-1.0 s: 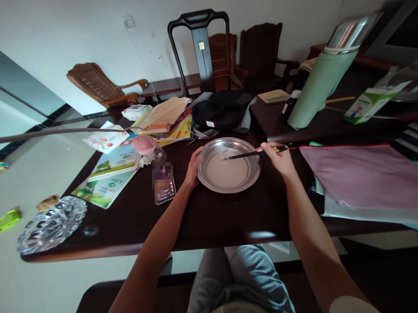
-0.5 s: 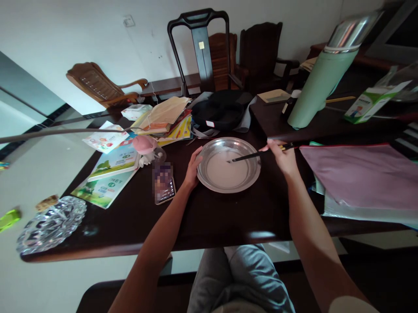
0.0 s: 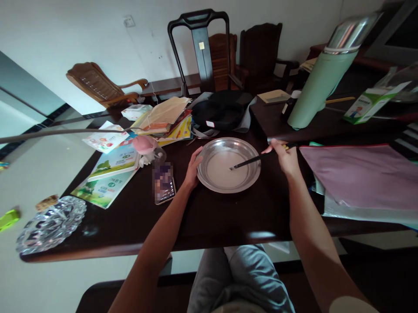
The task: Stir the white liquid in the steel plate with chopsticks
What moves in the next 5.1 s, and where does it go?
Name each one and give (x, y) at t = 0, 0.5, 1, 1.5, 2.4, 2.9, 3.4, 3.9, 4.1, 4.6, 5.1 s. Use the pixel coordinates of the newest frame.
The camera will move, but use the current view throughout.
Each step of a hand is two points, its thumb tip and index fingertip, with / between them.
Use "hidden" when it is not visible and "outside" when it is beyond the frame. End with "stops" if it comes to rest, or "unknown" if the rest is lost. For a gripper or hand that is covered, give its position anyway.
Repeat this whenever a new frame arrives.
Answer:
pair of black chopsticks: (265, 155) (262, 158) (257, 159) (253, 159) (252, 159) (251, 157) (251, 157) (256, 153) (262, 157) (253, 158) (251, 156)
right hand: (269, 139)/(264, 153) (264, 142)/(261, 155) (259, 145)/(257, 157) (256, 147)/(255, 158) (255, 148)/(254, 158) (254, 149)/(253, 157) (254, 148)/(253, 157) (260, 144)/(257, 153) (264, 142)/(261, 155) (257, 146)/(255, 157) (256, 147)/(255, 156)

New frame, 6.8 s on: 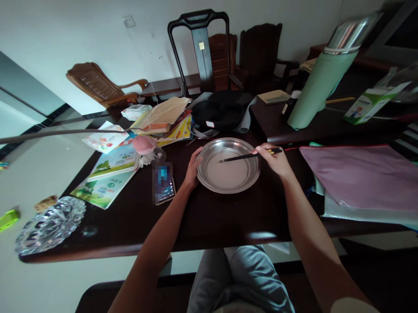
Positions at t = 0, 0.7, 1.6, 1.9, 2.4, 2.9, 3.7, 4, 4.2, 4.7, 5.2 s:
pair of black chopsticks: (253, 156) (256, 159) (252, 159) (264, 157) (257, 159) (251, 158) (254, 159) (264, 155) (250, 158) (255, 155) (264, 154)
right hand: (256, 147)/(254, 155) (260, 145)/(258, 157) (256, 148)/(254, 158) (267, 140)/(263, 154) (261, 144)/(259, 157) (255, 149)/(253, 158) (259, 145)/(257, 158) (268, 140)/(264, 154) (255, 149)/(253, 157) (259, 146)/(256, 154) (266, 141)/(262, 154)

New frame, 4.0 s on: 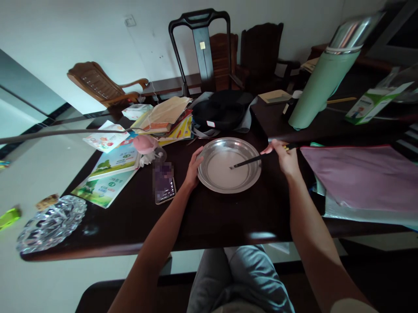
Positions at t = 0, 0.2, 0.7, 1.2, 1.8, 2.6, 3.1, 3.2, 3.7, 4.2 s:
pair of black chopsticks: (265, 155) (251, 158) (256, 155) (265, 154) (256, 159) (263, 156) (256, 159) (252, 157) (258, 154) (266, 154)
right hand: (270, 139)/(265, 153) (256, 149)/(253, 157) (260, 145)/(257, 154) (267, 140)/(263, 154) (261, 145)/(259, 157) (266, 141)/(262, 155) (260, 145)/(258, 157) (256, 149)/(254, 156) (262, 143)/(260, 154) (270, 138)/(266, 153)

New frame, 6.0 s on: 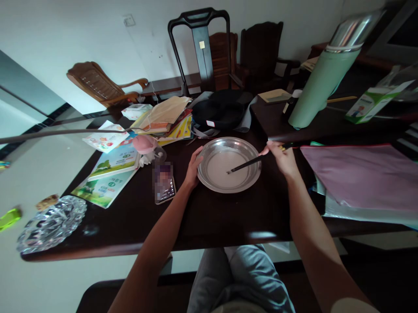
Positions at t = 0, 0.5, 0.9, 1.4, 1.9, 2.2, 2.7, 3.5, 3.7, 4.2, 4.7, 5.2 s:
pair of black chopsticks: (262, 157) (254, 159) (256, 158) (251, 158) (254, 155) (255, 159) (251, 158) (258, 158) (256, 154) (262, 152) (265, 154) (263, 158)
right hand: (265, 141)/(262, 155) (258, 146)/(256, 157) (260, 145)/(258, 156) (255, 148)/(254, 157) (257, 146)/(256, 155) (259, 146)/(258, 158) (255, 148)/(254, 157) (262, 143)/(258, 156) (260, 144)/(257, 153) (266, 140)/(261, 152) (270, 138)/(264, 152) (266, 140)/(264, 155)

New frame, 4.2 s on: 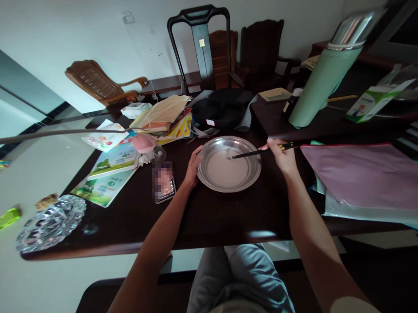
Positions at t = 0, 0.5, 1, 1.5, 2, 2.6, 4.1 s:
pair of black chopsticks: (263, 151) (265, 153) (263, 157) (255, 160) (251, 159) (262, 152) (260, 159)
right hand: (266, 139)/(262, 151) (270, 137)/(264, 151) (266, 139)/(264, 154) (259, 145)/(258, 157) (256, 148)/(255, 158) (266, 140)/(263, 152) (264, 142)/(262, 156)

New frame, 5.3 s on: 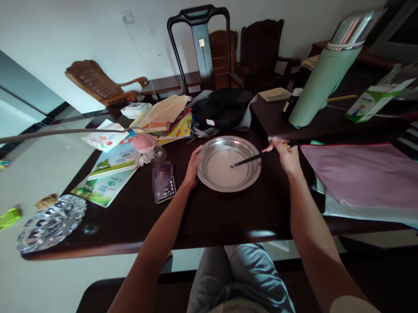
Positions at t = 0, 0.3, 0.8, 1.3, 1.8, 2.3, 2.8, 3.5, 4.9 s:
pair of black chopsticks: (265, 154) (253, 155) (260, 152) (265, 153) (264, 156) (256, 158) (251, 157) (262, 156) (252, 158)
right hand: (270, 137)/(266, 152) (256, 146)/(255, 155) (264, 141)/(260, 151) (269, 137)/(265, 151) (268, 138)/(264, 153) (260, 144)/(257, 156) (255, 148)/(254, 156) (266, 139)/(262, 154) (256, 147)/(255, 157)

